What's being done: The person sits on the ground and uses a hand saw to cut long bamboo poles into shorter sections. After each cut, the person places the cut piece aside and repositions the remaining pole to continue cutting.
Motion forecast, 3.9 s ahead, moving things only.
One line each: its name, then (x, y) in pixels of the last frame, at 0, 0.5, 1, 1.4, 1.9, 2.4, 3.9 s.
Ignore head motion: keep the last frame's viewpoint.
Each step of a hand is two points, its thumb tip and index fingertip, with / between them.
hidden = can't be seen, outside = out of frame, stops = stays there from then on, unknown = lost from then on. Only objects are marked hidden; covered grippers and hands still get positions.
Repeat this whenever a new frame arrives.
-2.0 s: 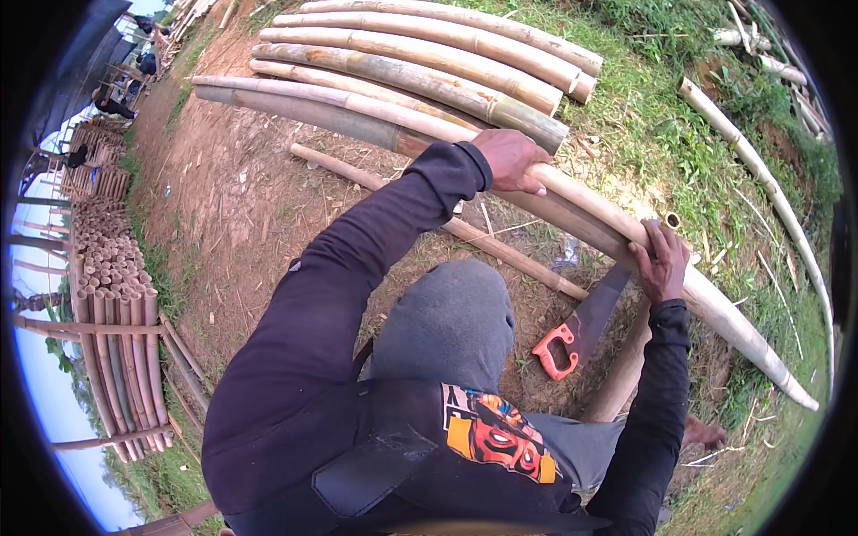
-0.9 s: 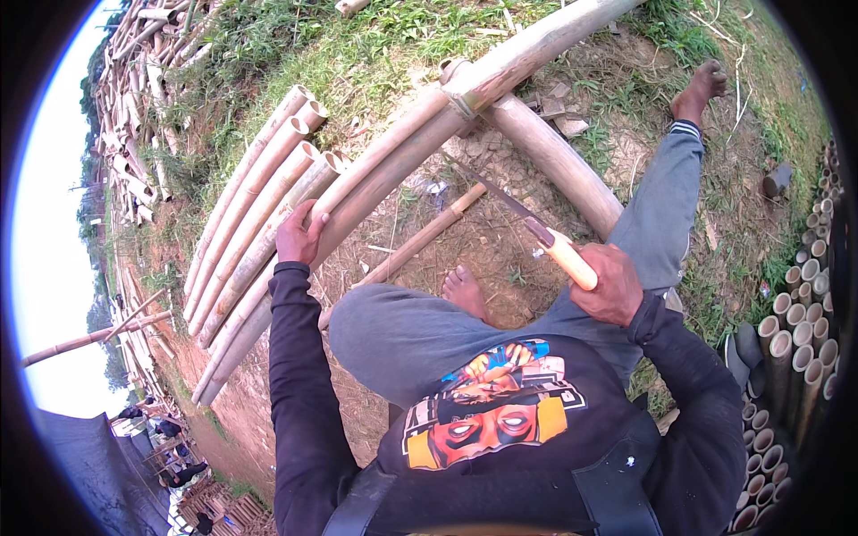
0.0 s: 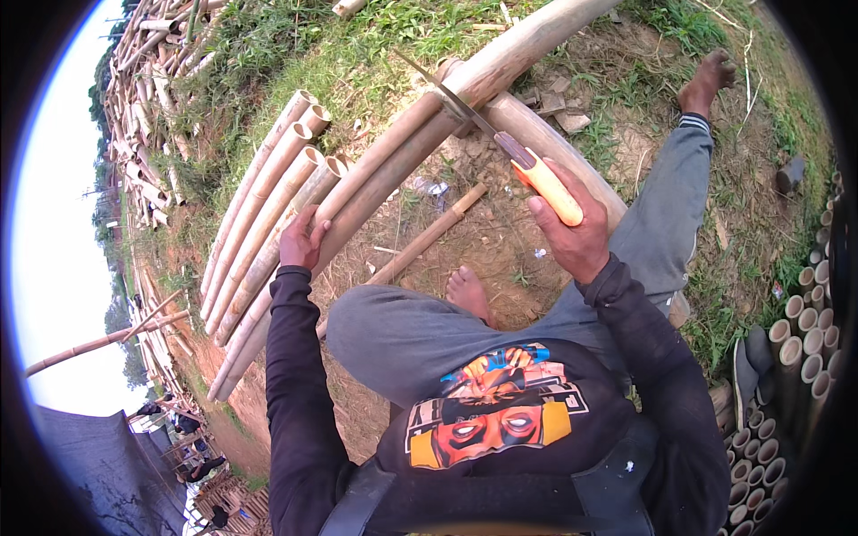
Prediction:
hand saw with orange handle: (499, 135) (485, 123) (495, 120) (481, 131) (484, 134) (491, 127) (409, 85)
long thick bamboo pole: (402, 161) (381, 179) (388, 175) (404, 167) (406, 162) (406, 165) (370, 196)
thin pale bamboo measuring stick: (335, 198) (284, 260) (291, 257) (333, 204) (335, 198) (335, 200) (269, 287)
left hand: (328, 221)/(314, 207) (329, 212)/(317, 200) (339, 209)/(326, 196) (328, 222)/(316, 204) (324, 221)/(314, 200) (330, 222)/(321, 201) (332, 235)/(326, 220)
right hand: (532, 204)/(548, 161) (557, 172)/(556, 142) (565, 162)/(564, 133) (539, 192)/(549, 156) (533, 198)/(544, 157) (552, 191)/(561, 153) (458, 109)/(457, 78)

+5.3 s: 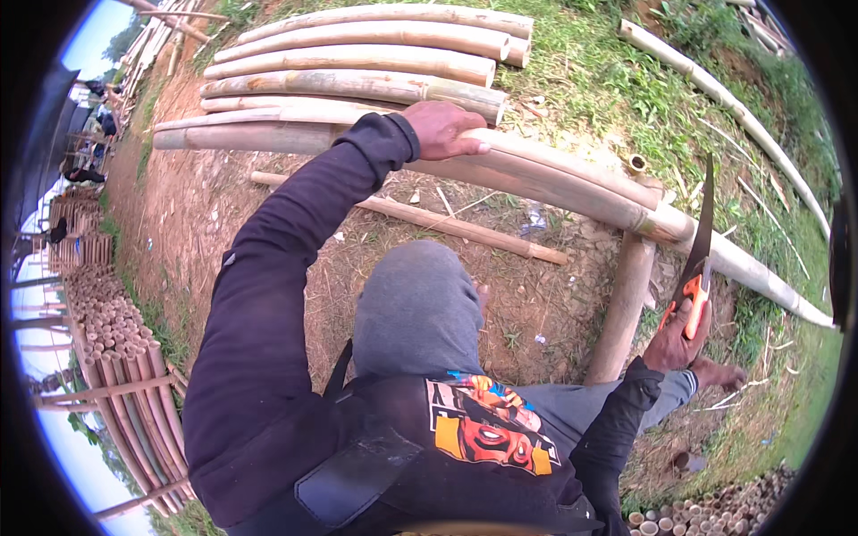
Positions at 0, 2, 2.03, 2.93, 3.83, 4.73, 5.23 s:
hand saw with orange handle: (697, 257) (653, 237) (656, 235) (647, 238) (649, 236) (624, 309) (638, 271)
long thick bamboo pole: (563, 190) (561, 194) (565, 190) (548, 182) (568, 188) stops
thin pale bamboo measuring stick: (476, 137) (493, 142) (495, 137) (308, 247) (472, 268) stops
left hand: (484, 148)/(477, 133) (474, 146)/(466, 121) (476, 144)/(468, 119) (386, 240)/(391, 228) (460, 179)/(476, 127) stops
right hand: (691, 306)/(706, 301) (643, 298)/(668, 283) (644, 299)/(669, 284) (637, 280)/(660, 271) (634, 291)/(659, 284) (601, 357)/(627, 348) (616, 327)/(639, 319)

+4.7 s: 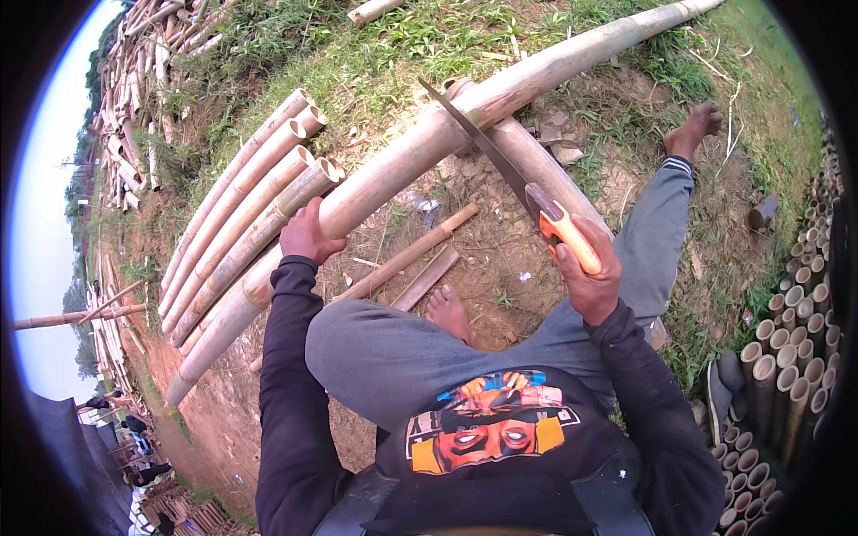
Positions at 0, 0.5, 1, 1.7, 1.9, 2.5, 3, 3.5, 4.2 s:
hand saw with orange handle: (523, 189) (496, 154) (470, 121) (533, 201) (493, 153) (457, 105) (467, 119) (517, 183) (452, 101)
right hand: (553, 241)/(565, 210) (535, 208)/(546, 180) (510, 169)/(520, 143) (564, 250)/(576, 217) (532, 200)/(543, 165) (483, 120)/(491, 120) (509, 165)/(515, 160) (553, 232)/(554, 221) (488, 133)/(494, 133)

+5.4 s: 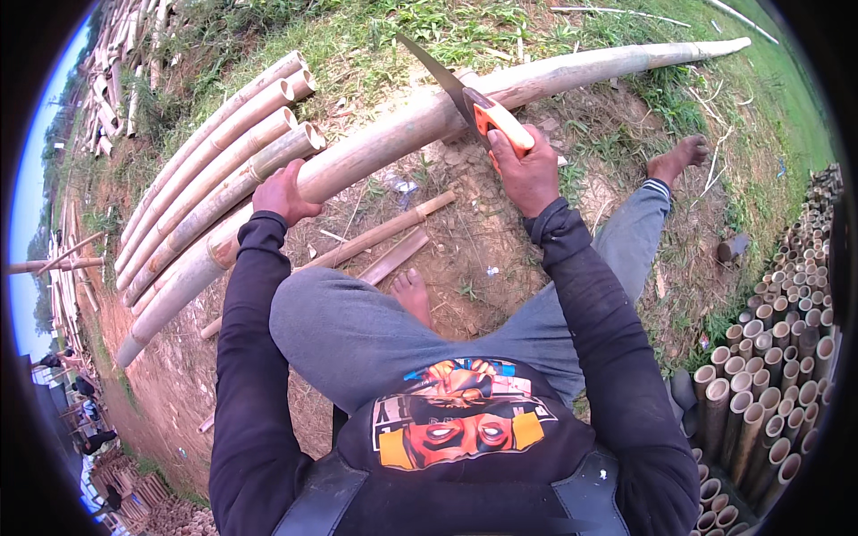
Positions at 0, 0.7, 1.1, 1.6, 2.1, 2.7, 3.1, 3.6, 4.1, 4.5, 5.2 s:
hand saw with orange handle: (466, 102) (472, 113) (474, 118) (507, 164) (491, 139) (505, 172) (461, 91) (462, 91) (467, 104) (461, 89) (454, 85)
right hand: (498, 149)/(505, 147) (502, 150)/(506, 142) (507, 149)/(511, 141) (543, 219)/(558, 189) (523, 198)/(534, 173) (538, 233)/(549, 205) (487, 132)/(497, 114) (495, 136)/(502, 117) (506, 158)/(517, 136) (484, 130)/(497, 113) (491, 115)/(499, 109)

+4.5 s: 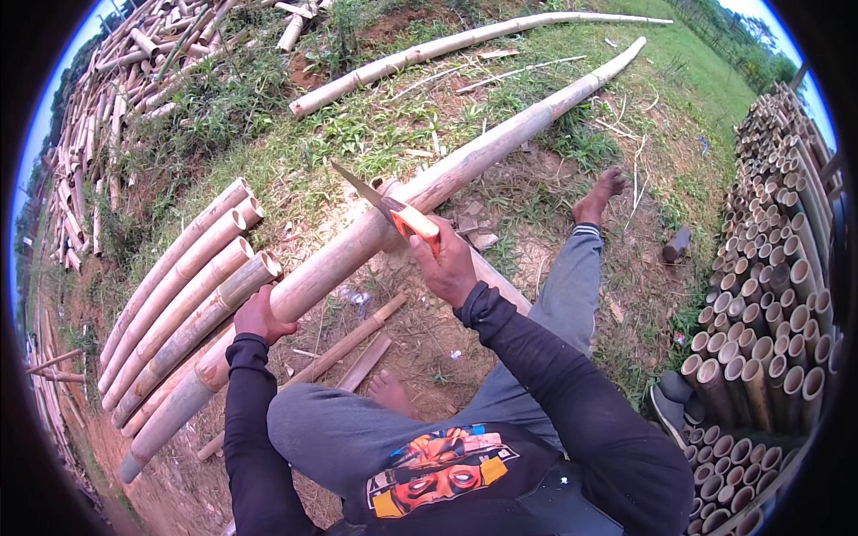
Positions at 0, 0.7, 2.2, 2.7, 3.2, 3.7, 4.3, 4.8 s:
hand saw with orange handle: (386, 206) (380, 204) (461, 291) (461, 290) (435, 260) (410, 234) (383, 207) (463, 289)
right hand: (412, 239)/(420, 219) (415, 224)/(422, 215) (508, 344)/(509, 323) (505, 338)/(506, 317) (476, 305)/(478, 290) (452, 278)/(457, 262) (407, 223)/(415, 211) (502, 332)/(507, 317)

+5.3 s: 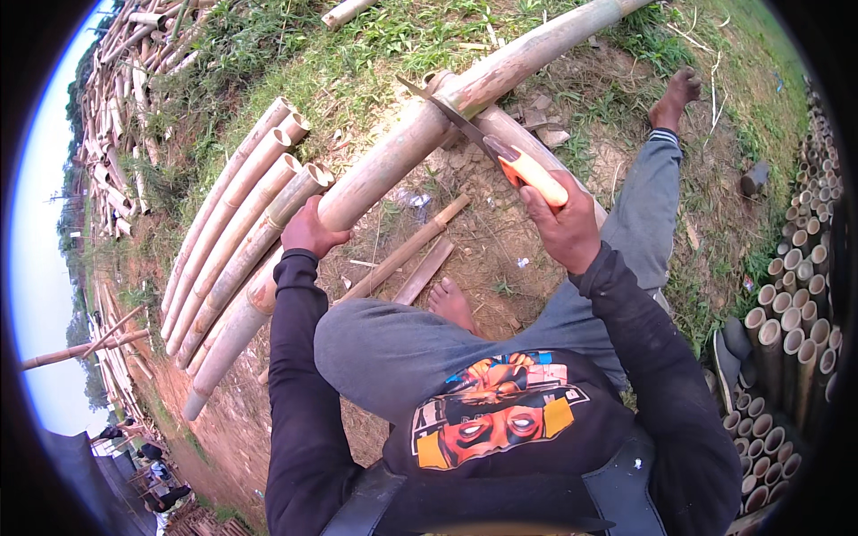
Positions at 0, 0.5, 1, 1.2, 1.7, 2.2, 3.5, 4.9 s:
hand saw with orange handle: (487, 145) (443, 101) (437, 94) (520, 179) (477, 134) (446, 101) (540, 209) (433, 95)
right hand: (522, 192)/(530, 175) (475, 138)/(488, 128) (466, 127)/(478, 122) (551, 235)/(558, 221) (512, 182)/(520, 169) (467, 139)/(485, 129) (579, 254)/(582, 239) (463, 119)/(477, 112)

